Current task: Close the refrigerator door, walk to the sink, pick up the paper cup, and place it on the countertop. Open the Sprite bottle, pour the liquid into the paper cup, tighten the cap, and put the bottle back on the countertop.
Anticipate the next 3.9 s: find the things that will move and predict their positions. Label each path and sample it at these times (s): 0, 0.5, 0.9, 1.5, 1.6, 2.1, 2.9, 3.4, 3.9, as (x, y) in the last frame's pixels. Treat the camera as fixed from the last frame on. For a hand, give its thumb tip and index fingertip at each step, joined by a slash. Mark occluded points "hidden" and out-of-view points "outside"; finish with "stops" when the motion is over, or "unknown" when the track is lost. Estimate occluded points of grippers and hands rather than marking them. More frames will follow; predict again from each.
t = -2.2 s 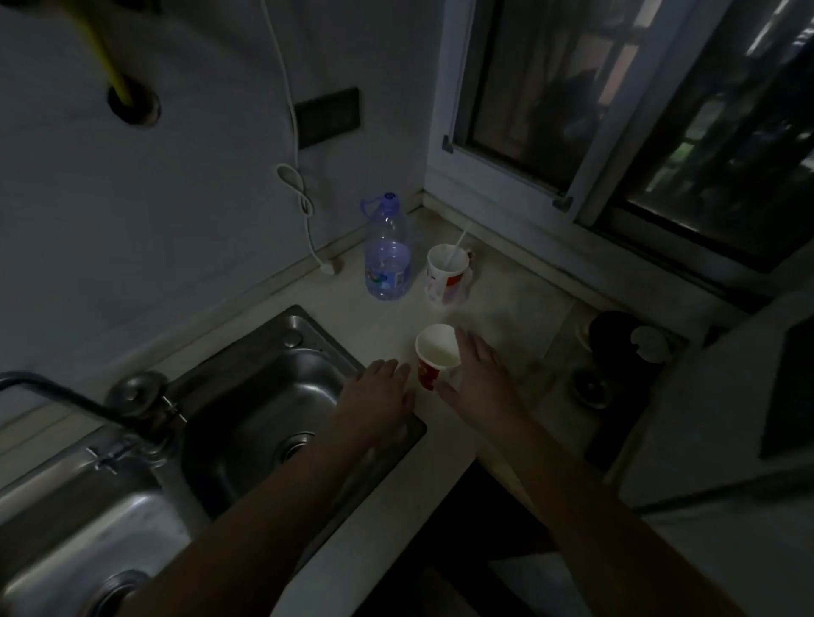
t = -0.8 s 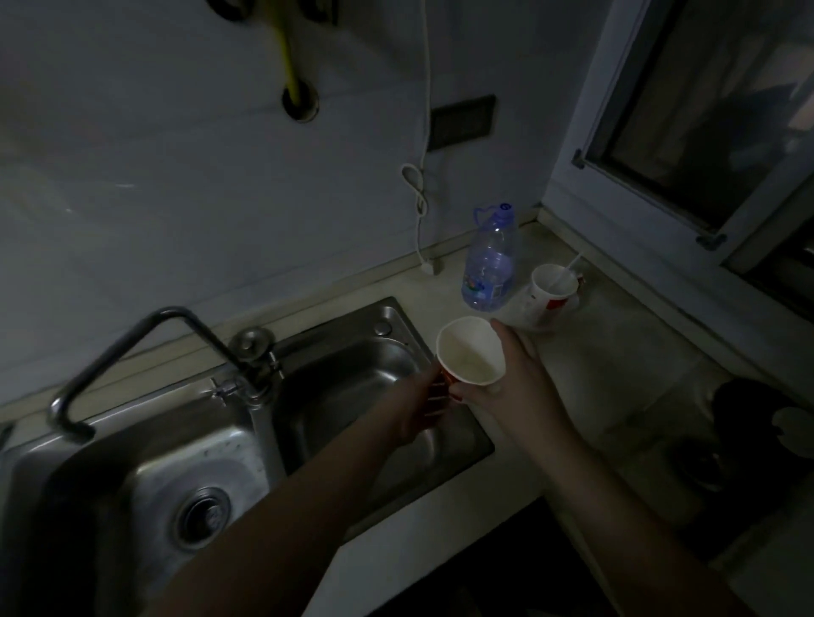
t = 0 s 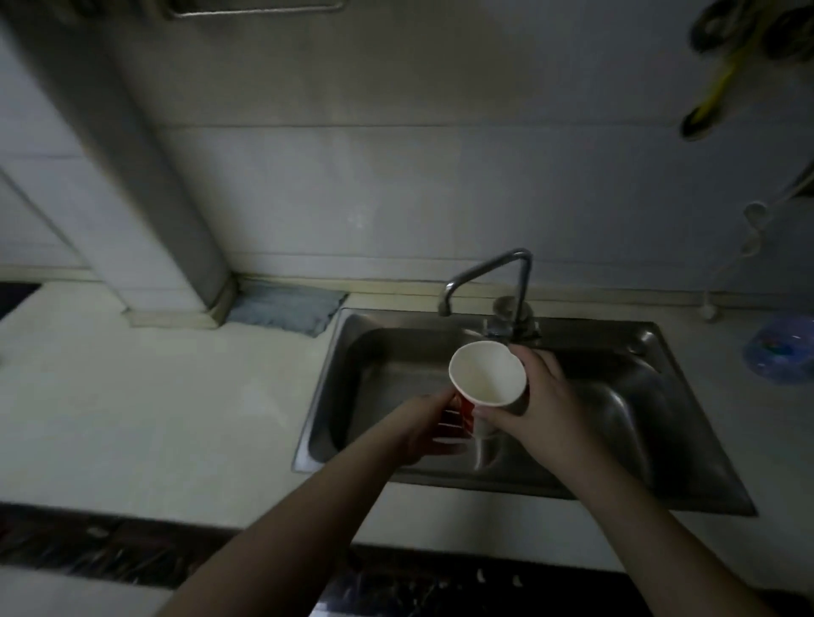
red and white paper cup: (486, 384) (246, 441) (178, 434) (145, 413) (147, 408) (162, 400) stops
left hand: (462, 388)/(469, 415) (238, 439)/(255, 467) (173, 440)/(196, 461) (143, 431)/(160, 436) (149, 427)/(165, 430) (155, 410)/(161, 410) (151, 400)/(160, 397) (96, 405)/(117, 385) (14, 473)/(28, 431)
right hand: (475, 410)/(504, 341) (224, 480)/(256, 394) (163, 468)/(183, 393) (131, 435)/(148, 375) (132, 429)/(152, 374) (141, 421)/(172, 373) (147, 421)/(182, 368) (126, 419)/(150, 389) (46, 466)/(73, 424)

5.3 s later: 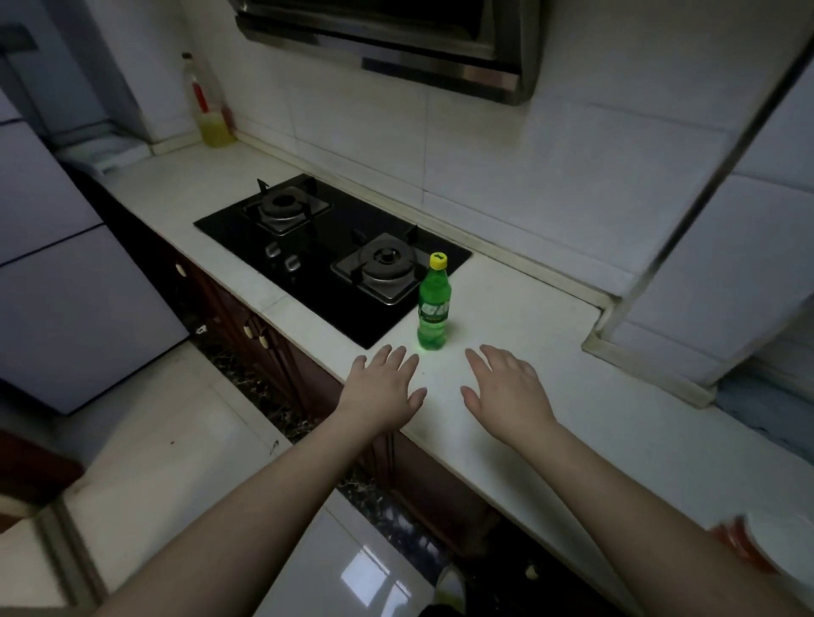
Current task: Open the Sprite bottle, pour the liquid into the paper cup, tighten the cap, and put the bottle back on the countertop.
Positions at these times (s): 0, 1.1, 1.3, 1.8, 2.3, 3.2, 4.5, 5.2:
green Sprite bottle: (434, 305) (431, 308) (435, 312) (442, 335) (450, 388) (668, 477) (726, 494) (734, 468)
yellow bottle cap: (439, 261) (437, 270) (438, 274) (448, 289) (464, 329) (800, 441) outside outside
left hand: (424, 385)/(414, 348) (424, 355)/(409, 334) (426, 355)/(411, 336) (451, 378)/(419, 344) (471, 428)/(464, 387) (722, 536)/(691, 467) (749, 543)/(765, 502) (752, 507)/(736, 450)
right hand: (463, 383)/(470, 344) (422, 302)/(441, 279) (424, 306)/(443, 282) (427, 333)/(451, 300) (427, 397)/(462, 350) (767, 424)/(786, 421) outside outside

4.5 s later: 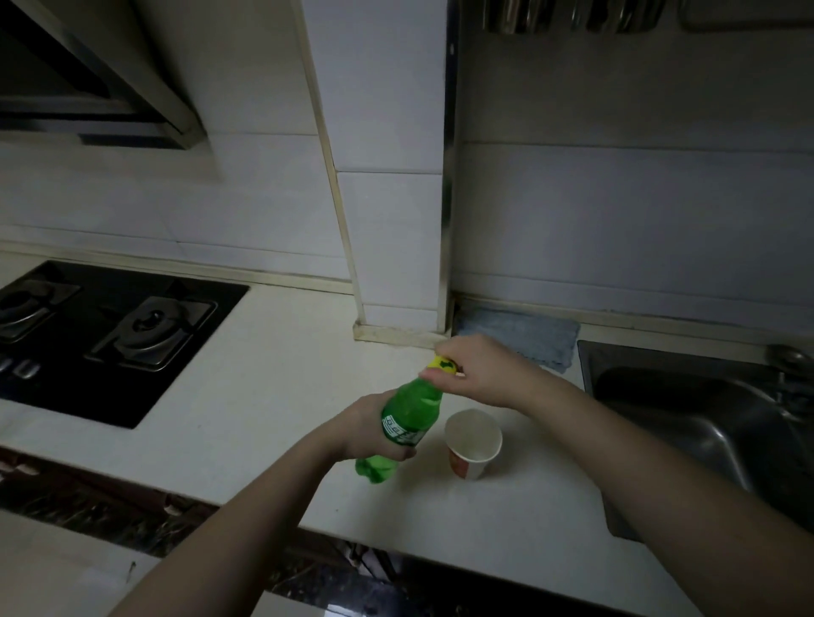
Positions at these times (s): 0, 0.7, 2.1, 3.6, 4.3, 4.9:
green Sprite bottle: (404, 421) (411, 396) (417, 413) (410, 457) stops
yellow bottle cap: (443, 366) (451, 350) (465, 366) (513, 418) stops
left hand: (411, 454)/(415, 416) (413, 424)/(403, 384) (422, 443)/(412, 407) (399, 489)/(396, 449) stops
right hand: (418, 369)/(453, 374) (432, 335)/(468, 374) (461, 383)/(455, 363) (514, 408)/(506, 412) stops

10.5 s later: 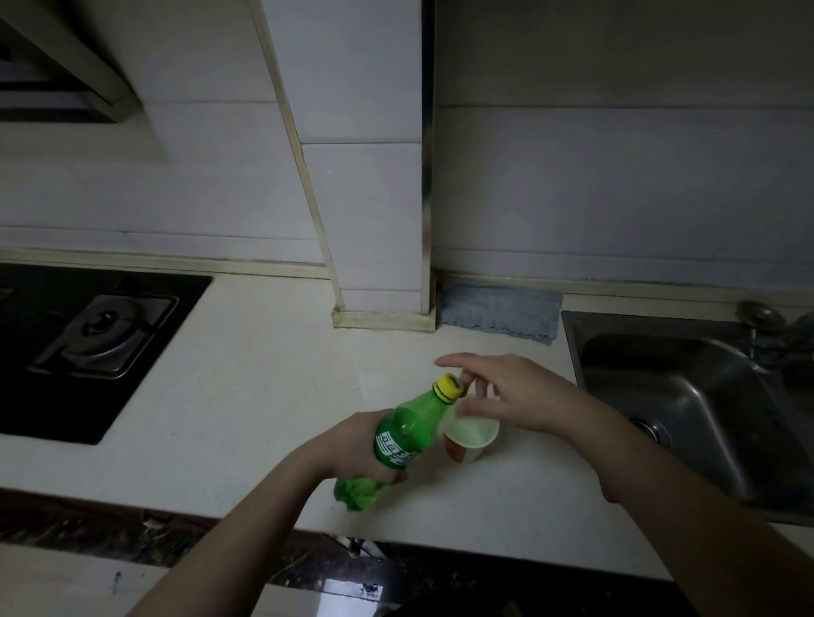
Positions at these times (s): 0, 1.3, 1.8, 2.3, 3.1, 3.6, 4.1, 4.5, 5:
green Sprite bottle: (399, 439) (388, 415) (379, 404) (398, 401) (370, 426) (280, 448) (154, 446) (124, 420) (119, 373)
yellow bottle cap: (446, 388) (418, 380) (402, 358) (437, 355) (366, 361) (249, 407) (104, 409) (76, 388) (76, 338)
left hand: (403, 477)/(409, 436) (389, 449)/(391, 410) (382, 439)/(379, 401) (404, 431)/(390, 391) (395, 444)/(376, 408) (314, 456)/(289, 424) (189, 456)/(179, 429) (163, 440)/(146, 416) (155, 391)/(135, 378)
right hand: (452, 401)/(436, 370) (409, 371)/(438, 367) (396, 350)/(426, 355) (420, 341)/(454, 370) (368, 418)/(368, 379) (255, 442)/(257, 406) (116, 444)/(127, 407) (84, 420)/(89, 387) (84, 367)/(88, 341)

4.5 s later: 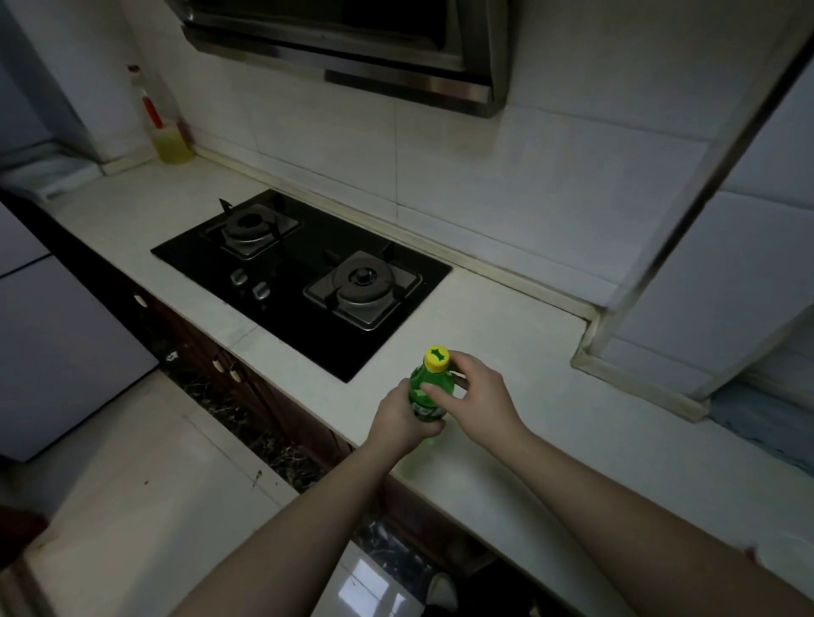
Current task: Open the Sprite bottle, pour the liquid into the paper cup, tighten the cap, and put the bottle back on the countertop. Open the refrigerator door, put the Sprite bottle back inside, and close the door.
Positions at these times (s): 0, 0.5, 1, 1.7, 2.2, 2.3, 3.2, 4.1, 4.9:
green Sprite bottle: (430, 392) (412, 340) (402, 341) (401, 348) (401, 348) (401, 348) hidden hidden hidden
yellow bottle cap: (438, 357) (416, 303) (402, 305) (399, 306) (399, 306) (399, 306) hidden hidden hidden
left hand: (444, 422)/(428, 390) (428, 367)/(409, 346) (417, 370)/(401, 345) (395, 370)/(361, 345) (305, 419)/(281, 394) (273, 432)/(249, 407) outside outside outside
right hand: (425, 385)/(430, 356) (408, 329)/(411, 306) (396, 330)/(402, 308) (409, 370)/(420, 353) (341, 424)/(349, 414) (311, 439)/(320, 425) outside outside outside

